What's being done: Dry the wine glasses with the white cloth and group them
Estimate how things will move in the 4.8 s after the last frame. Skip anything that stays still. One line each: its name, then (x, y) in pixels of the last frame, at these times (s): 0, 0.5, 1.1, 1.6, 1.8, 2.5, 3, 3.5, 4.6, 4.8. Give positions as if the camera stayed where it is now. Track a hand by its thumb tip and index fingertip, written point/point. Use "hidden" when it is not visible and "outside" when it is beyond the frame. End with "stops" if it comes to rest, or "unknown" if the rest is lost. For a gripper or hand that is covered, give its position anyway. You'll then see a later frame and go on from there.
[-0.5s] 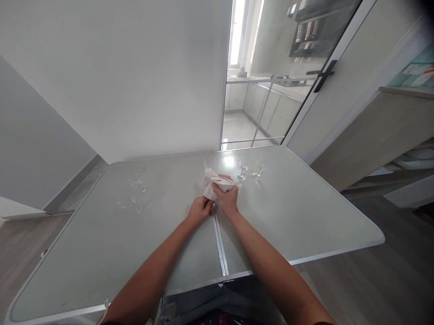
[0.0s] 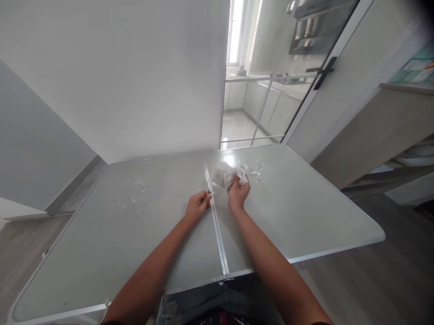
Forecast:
white cloth: (229, 176) (208, 189) (205, 184) (205, 197) (205, 204) (203, 198) (203, 193) (201, 203) (207, 201) (203, 195)
clear wine glass: (217, 183) (200, 184) (196, 185) (197, 187) (199, 189) (198, 189) (196, 187) stops
left hand: (210, 196)/(209, 205) (204, 190)/(206, 198) (201, 190)/(200, 183) (200, 189)/(200, 188) (197, 188)/(202, 185) (192, 190)/(200, 183) (195, 189)/(199, 182) (191, 187)/(200, 184) (197, 188)/(202, 182) (192, 185)/(199, 181)
right hand: (236, 176)/(234, 176) (204, 192)/(206, 190) (206, 191)/(205, 192) (202, 195)/(202, 192) (203, 196)/(201, 197) (198, 197)/(201, 198) (200, 194)/(203, 194) (199, 196)/(201, 201) (203, 191)/(201, 199) (211, 187)/(199, 191)

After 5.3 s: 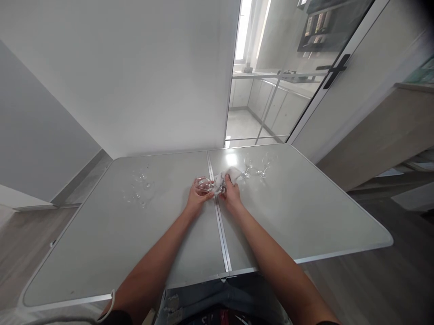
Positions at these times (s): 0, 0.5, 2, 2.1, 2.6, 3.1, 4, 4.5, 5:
white cloth: (229, 178) hidden (215, 188) (215, 193) (212, 194) (219, 188) (238, 200) (246, 203) (253, 207)
clear wine glass: (205, 186) (197, 186) (194, 185) (194, 184) (200, 186) (212, 178) (237, 173) (241, 178) (242, 183)
left hand: (213, 193)/(205, 179) (207, 188)/(199, 183) (204, 185)/(198, 183) (205, 185)/(199, 182) (211, 190)/(204, 182) (212, 190)/(202, 177) (207, 185)/(203, 183) stops

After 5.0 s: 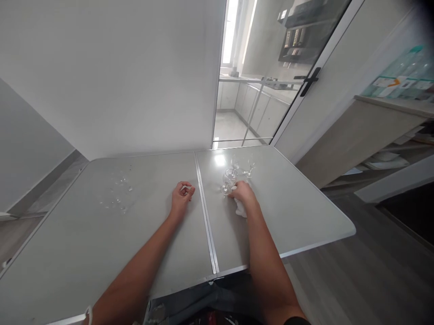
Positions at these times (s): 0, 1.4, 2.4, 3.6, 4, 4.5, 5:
white cloth: (239, 207) (182, 192) (203, 180) (188, 189) (186, 187) (185, 187) (189, 189)
clear wine glass: (113, 202) (175, 171) (191, 184) (183, 187) stops
right hand: (230, 196)/(232, 191) (180, 178)/(180, 181) (205, 176)/(204, 176) (198, 178)/(193, 171) (195, 180)/(193, 171) (187, 188)/(186, 174) (197, 180)/(193, 172)

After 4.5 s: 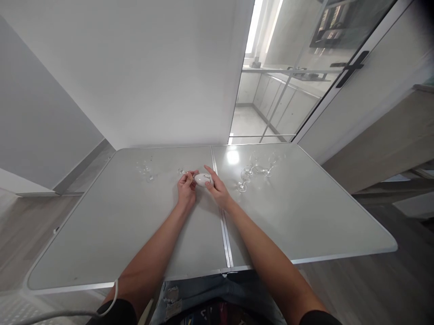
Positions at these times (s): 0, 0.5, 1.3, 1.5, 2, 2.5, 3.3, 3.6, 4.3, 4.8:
white cloth: (203, 180) (207, 182) (206, 183) (207, 177) (219, 177) (219, 180) (219, 179) (213, 172) (215, 164) (214, 175)
clear wine glass: (201, 179) (203, 180) (202, 180) (203, 176) (214, 180) (216, 185) (215, 183) (216, 183) (214, 175) (213, 184)
left hand: (192, 173)/(194, 174) (192, 173)/(195, 174) (191, 173)/(193, 174) (192, 172)/(194, 174) (204, 177)/(213, 186) (210, 195)/(216, 197) (205, 200)/(210, 200) (203, 199)/(210, 201) (211, 184)/(208, 187) (213, 199)/(207, 200)
right hand: (206, 181)/(205, 167) (215, 174)/(211, 166) (214, 174)/(208, 168) (211, 178)/(212, 166) (227, 173)/(226, 167) (226, 173)/(224, 168) (229, 170)/(228, 165) (230, 170)/(228, 162) (210, 183)/(208, 178) (209, 184)/(208, 185)

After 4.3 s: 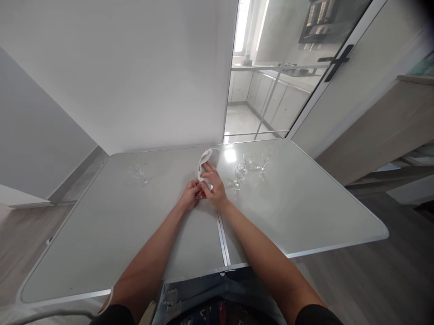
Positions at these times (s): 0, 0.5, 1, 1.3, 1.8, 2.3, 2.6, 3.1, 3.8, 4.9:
white cloth: (207, 164) (207, 175) (204, 183) (204, 174) (206, 167) (206, 172) (210, 174) (210, 171) (199, 182) (196, 195)
clear wine glass: (207, 175) (207, 184) (209, 185) (210, 182) (203, 174) (205, 180) (208, 179) (208, 174) (197, 175) (193, 176)
left hand: (205, 184)/(203, 188) (208, 199)/(202, 201) (209, 198)/(212, 198) (203, 196)/(210, 197) (200, 179)/(202, 186) (208, 195)/(207, 199) (212, 192)/(210, 196) (207, 183)/(210, 187) (200, 183)/(201, 186) (188, 174)/(196, 170)
right hand: (203, 183)/(201, 179) (202, 184)/(202, 186) (214, 174)/(211, 180) (218, 166)/(209, 171) (206, 176)/(207, 174) (203, 181)/(201, 178) (212, 172)/(211, 173) (219, 168)/(214, 166) (200, 181)/(197, 174) (194, 186)/(195, 188)

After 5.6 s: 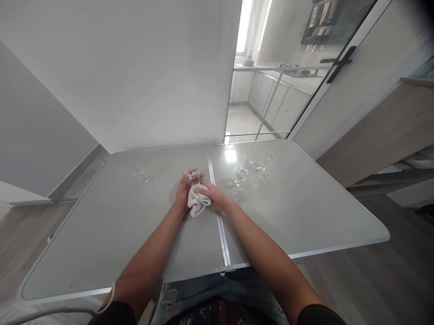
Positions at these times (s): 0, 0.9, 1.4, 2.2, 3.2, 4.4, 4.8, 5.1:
white cloth: (198, 200) (197, 190) (195, 191) (202, 182) (203, 184) (213, 198) (265, 197) (260, 196)
clear wine glass: (193, 177) (190, 177) (190, 176) (185, 179) (183, 179) (222, 168) (254, 180) (250, 176)
left hand: (184, 174)/(195, 170) (191, 174)/(190, 168) (184, 173)/(190, 169) (195, 176)/(189, 174) (194, 175)/(188, 175) (180, 173)/(191, 171) (188, 173)/(196, 176) (188, 173)/(196, 177)
right hand: (194, 189)/(195, 190) (197, 187)/(197, 183) (194, 187)/(194, 184) (203, 182)/(200, 173) (206, 185)/(200, 174) (217, 179)/(213, 179) (265, 180)/(265, 181) (259, 180)/(259, 179)

